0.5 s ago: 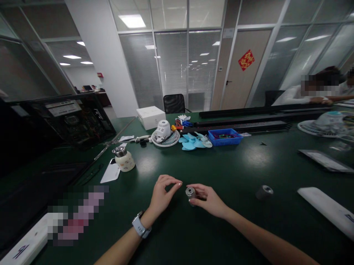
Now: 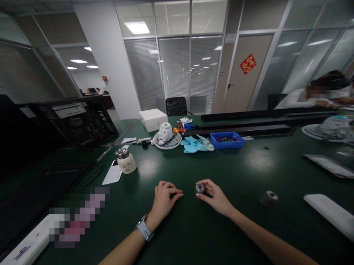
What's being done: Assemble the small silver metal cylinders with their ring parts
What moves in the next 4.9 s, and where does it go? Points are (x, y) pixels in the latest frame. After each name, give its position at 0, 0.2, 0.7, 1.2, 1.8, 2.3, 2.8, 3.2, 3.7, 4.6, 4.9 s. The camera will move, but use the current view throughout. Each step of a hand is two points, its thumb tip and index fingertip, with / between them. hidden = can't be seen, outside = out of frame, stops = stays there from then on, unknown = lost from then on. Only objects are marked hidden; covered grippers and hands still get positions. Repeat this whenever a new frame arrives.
silver metal cylinder: (200, 189) (200, 189) (204, 190) (203, 189) (257, 177) (263, 185) stops
tiny dark ring part: (183, 193) hidden hidden hidden hidden hidden (192, 200) (193, 208) (268, 176) (268, 181) hidden
left hand: (182, 194)/(183, 192) (183, 194)/(183, 190) (184, 196)/(184, 188) (181, 195)/(184, 191) (181, 194)/(181, 182) (184, 197)/(182, 183) (192, 205)/(186, 188) (194, 212)/(188, 194) (193, 208)/(186, 191) (192, 207)/(187, 193) (194, 208)/(188, 195)
right hand: (198, 196)/(197, 184) (199, 195)/(197, 182) (204, 183)/(196, 182) (202, 194)/(199, 180) (253, 180)/(254, 174) (261, 186)/(260, 179) (201, 207)/(192, 197) (193, 213)/(190, 212) (274, 177)/(270, 176) (282, 181)/(281, 179) (263, 201)/(264, 192)

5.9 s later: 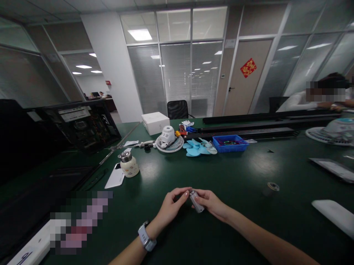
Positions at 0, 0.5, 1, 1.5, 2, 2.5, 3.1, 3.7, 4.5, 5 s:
silver metal cylinder: (196, 202) (196, 195) (199, 193) (201, 191) (203, 188) (209, 185) (260, 178) stops
tiny dark ring part: (191, 191) (187, 192) hidden hidden hidden hidden hidden (192, 207) (264, 168) (261, 172)
left hand: (188, 193)/(192, 189) (186, 194)/(187, 190) (187, 200)/(187, 191) (183, 198)/(185, 187) (182, 198)/(185, 187) (183, 197)/(184, 186) (182, 200)/(184, 187) (195, 209)/(188, 187) (196, 209)/(189, 189) (196, 213)/(191, 195)
right hand: (194, 198)/(187, 193) (195, 204)/(191, 187) (197, 203)/(197, 188) (204, 187)/(196, 182) (204, 190)/(201, 180) (206, 190)/(205, 179) (258, 178)/(260, 174) (194, 215)/(186, 210) (264, 169)/(263, 167) (262, 173)/(262, 172)

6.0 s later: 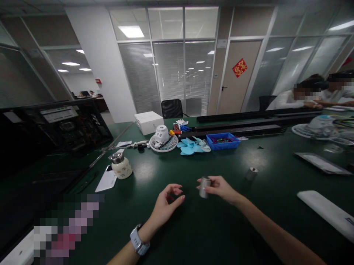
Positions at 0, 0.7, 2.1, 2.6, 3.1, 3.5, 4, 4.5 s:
silver metal cylinder: (204, 187) (191, 207) (199, 187) (202, 186) (246, 164) (244, 167) stops
tiny dark ring part: hidden (185, 197) hidden hidden hidden hidden (190, 212) (190, 214)
left hand: (184, 196)/(182, 187) (184, 195)/(185, 195) (182, 197)/(177, 200) (181, 199)/(178, 200) (181, 198)/(181, 197) (182, 198)/(182, 197) (194, 220)/(191, 217) (193, 218)/(191, 217)
right hand: (208, 189)/(200, 181) (187, 209)/(185, 208) (201, 190)/(201, 175) (201, 190)/(203, 175) (242, 163)/(251, 153) (242, 165)/(248, 155) (192, 220)/(185, 211) (192, 213)/(190, 211)

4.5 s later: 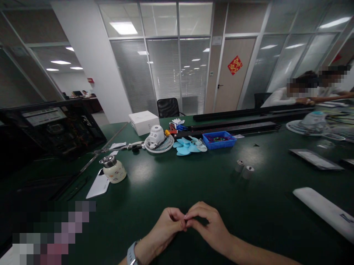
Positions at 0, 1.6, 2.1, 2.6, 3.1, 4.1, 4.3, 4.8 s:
silver metal cylinder: (248, 172) (248, 172) (201, 190) (185, 210) (183, 213) (193, 194) (193, 195) (239, 174)
tiny dark ring part: hidden hidden (201, 177) (180, 195) (177, 196) (175, 196) (175, 196) hidden
left hand: (188, 225)/(186, 223) (192, 231)/(190, 214) (181, 202)/(180, 193) (178, 197)/(182, 194) (176, 195)/(178, 196) (173, 198)/(174, 196) stops
right hand: (187, 218)/(186, 217) (247, 176)/(248, 172) (200, 193)/(195, 184) (184, 210)/(179, 208) (183, 210)/(178, 207) (193, 200)/(189, 187) (192, 201)/(189, 187) (237, 179)/(237, 173)

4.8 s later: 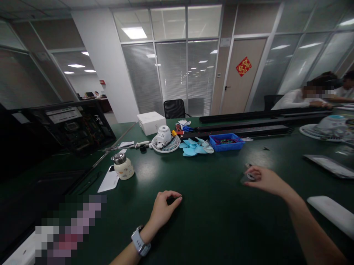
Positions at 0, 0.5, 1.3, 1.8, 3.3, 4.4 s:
silver metal cylinder: (247, 168) (247, 168) (247, 168) (247, 168) (199, 183) (192, 212)
silver metal cylinder: (248, 177) (257, 180) stops
tiny dark ring part: hidden hidden (179, 200) (250, 168) hidden hidden
left hand: (180, 198)/(181, 196) (180, 197)/(181, 198) (159, 191)/(155, 186) (160, 190)/(158, 186) (176, 195)/(175, 188) (187, 202)/(189, 199)
right hand: (245, 182)/(245, 176) (256, 181)/(256, 173) (181, 205)/(179, 198) (250, 173)/(247, 171) (200, 184)/(200, 177) (190, 218)/(185, 201)

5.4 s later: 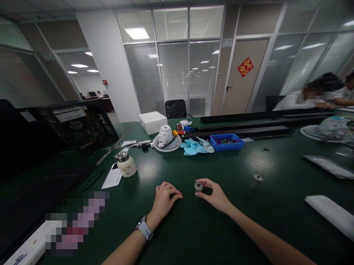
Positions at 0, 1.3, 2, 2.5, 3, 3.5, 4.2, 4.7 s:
silver metal cylinder: (199, 188) (231, 163) (252, 170) stops
silver metal cylinder: (256, 181) (256, 181) (256, 181) (256, 181) (256, 181) (256, 181) (256, 179) (192, 200)
tiny dark ring part: hidden (181, 195) (181, 195) (179, 196) (245, 164) (250, 167) hidden hidden
left hand: (182, 195)/(183, 195) (170, 181)/(170, 183) (171, 181)/(170, 184) (168, 180)/(168, 182) (170, 181)/(169, 184) (171, 182)/(170, 185) (173, 183)/(172, 186) (183, 190)/(187, 187)
right hand: (197, 194)/(195, 182) (231, 164)/(232, 160) (245, 165)/(252, 158) (179, 199)/(178, 194) (247, 163)/(248, 164) (252, 165)/(256, 168) (253, 184)/(246, 176) (194, 195)/(188, 190)

